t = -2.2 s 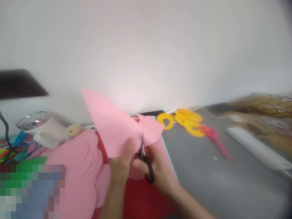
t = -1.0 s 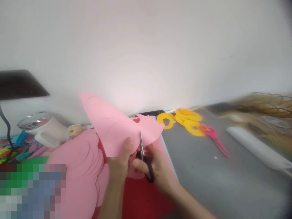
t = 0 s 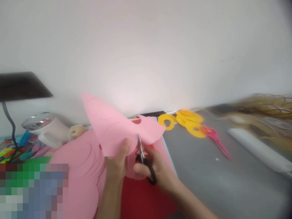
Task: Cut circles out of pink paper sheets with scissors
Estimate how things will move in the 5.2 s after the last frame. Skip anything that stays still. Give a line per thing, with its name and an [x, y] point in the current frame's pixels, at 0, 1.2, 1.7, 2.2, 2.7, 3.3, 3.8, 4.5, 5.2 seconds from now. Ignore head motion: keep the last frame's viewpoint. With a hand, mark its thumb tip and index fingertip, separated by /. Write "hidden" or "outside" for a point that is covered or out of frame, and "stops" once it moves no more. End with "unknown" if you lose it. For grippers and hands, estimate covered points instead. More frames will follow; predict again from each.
pink paper sheet with traced circles: hidden [111, 126] [124, 144] [144, 128] [146, 131] [146, 131] [149, 131] [152, 129] [148, 130]
black-handled scissors: [144, 161] [148, 169] [147, 166] [146, 163] [145, 161] [146, 158] [146, 157] [150, 151] [150, 153]
right hand: [130, 169]/[138, 158] [135, 193]/[134, 174] unknown

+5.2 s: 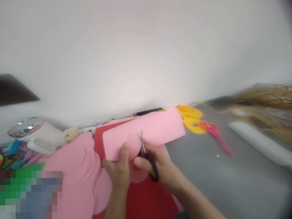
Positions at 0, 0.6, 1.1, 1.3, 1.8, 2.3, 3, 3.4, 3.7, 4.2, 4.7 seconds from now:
pink paper sheet with traced circles: [144, 130] [143, 130] [143, 131] [142, 131] [142, 130] [142, 130] [141, 130] [141, 129] [144, 129] [150, 129] [150, 132]
left hand: [127, 142]/[124, 144] [126, 142]/[122, 142] [125, 142]/[119, 142] [126, 143]/[121, 142] [125, 144]/[120, 143] [124, 144]/[117, 142] [125, 145]/[117, 142] [124, 144]/[118, 142] [125, 142]/[122, 143] [131, 139]/[124, 135] [133, 140]/[123, 130]
right hand: [133, 162]/[134, 159] [132, 165]/[133, 159] [133, 166]/[131, 160] [134, 167]/[130, 160] [133, 165]/[133, 162] [133, 165]/[136, 164] [133, 163]/[136, 165] [134, 162]/[138, 165] [130, 162]/[139, 164] [129, 161]/[143, 162] [131, 164]/[143, 161]

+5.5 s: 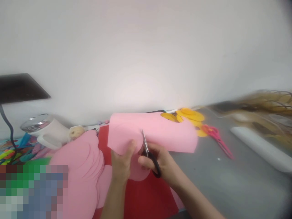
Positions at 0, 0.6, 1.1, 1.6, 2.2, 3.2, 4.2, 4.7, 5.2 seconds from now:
pink paper sheet with traced circles: [151, 131] [151, 131] [153, 134] [150, 130] [151, 131] hidden hidden hidden [119, 135]
black-handled scissors: [149, 155] [148, 155] [146, 156] [147, 155] [149, 155] [151, 157] [147, 156] [158, 149] [160, 180]
left hand: [133, 139]/[127, 135] [132, 139]/[127, 137] [131, 138]/[126, 130] [135, 138]/[131, 132] [134, 140]/[123, 127] unknown
right hand: [135, 161]/[142, 159] [134, 162]/[141, 161] [129, 161]/[141, 160] [133, 162]/[145, 160] [137, 166]/[143, 160] [145, 156]/[145, 151] [162, 151]/[133, 152] [159, 132]/[153, 140] outside/[138, 193]

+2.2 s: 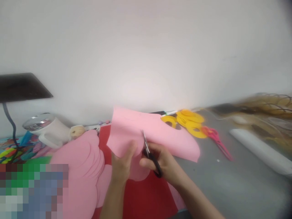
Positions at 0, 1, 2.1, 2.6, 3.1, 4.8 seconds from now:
pink paper sheet with traced circles: [151, 131] hidden hidden hidden [120, 135] [154, 129]
black-handled scissors: [150, 155] [151, 157] [148, 156] [158, 149] [160, 178] [152, 152]
right hand: [137, 165]/[143, 160] [145, 156]/[145, 151] [163, 151]/[134, 151] [159, 132]/[153, 140] outside/[139, 192] [136, 152]/[139, 148]

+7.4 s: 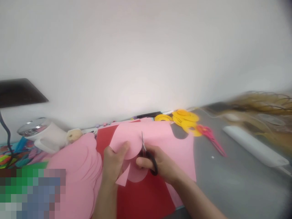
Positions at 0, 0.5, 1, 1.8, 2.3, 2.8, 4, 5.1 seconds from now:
left hand: [132, 144]/[129, 145] [134, 146]/[130, 149] [133, 144]/[130, 147] [132, 143]/[130, 147] [132, 146]/[129, 150] [132, 144]/[125, 151] [137, 145]/[130, 158] [135, 143]/[128, 159]

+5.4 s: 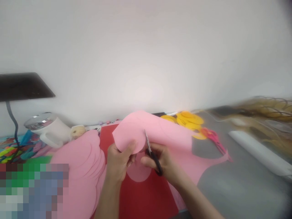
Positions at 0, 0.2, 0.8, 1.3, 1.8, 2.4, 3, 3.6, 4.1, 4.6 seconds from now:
left hand: [139, 141]/[131, 157] [139, 141]/[130, 157] [138, 140]/[131, 155] [140, 143]/[132, 158] [140, 146]/[130, 159] [137, 143]/[131, 157] [140, 143]/[132, 163] [138, 144]/[132, 163] [138, 141]/[136, 159] [141, 145]/[134, 166]
right hand: [139, 160]/[141, 160] [139, 159]/[143, 158] [137, 161]/[142, 158] [138, 164]/[137, 157] [138, 164]/[137, 161] [139, 165]/[140, 161] [139, 167]/[140, 162] [139, 164]/[138, 161] [140, 162]/[140, 162] [140, 170]/[143, 160]

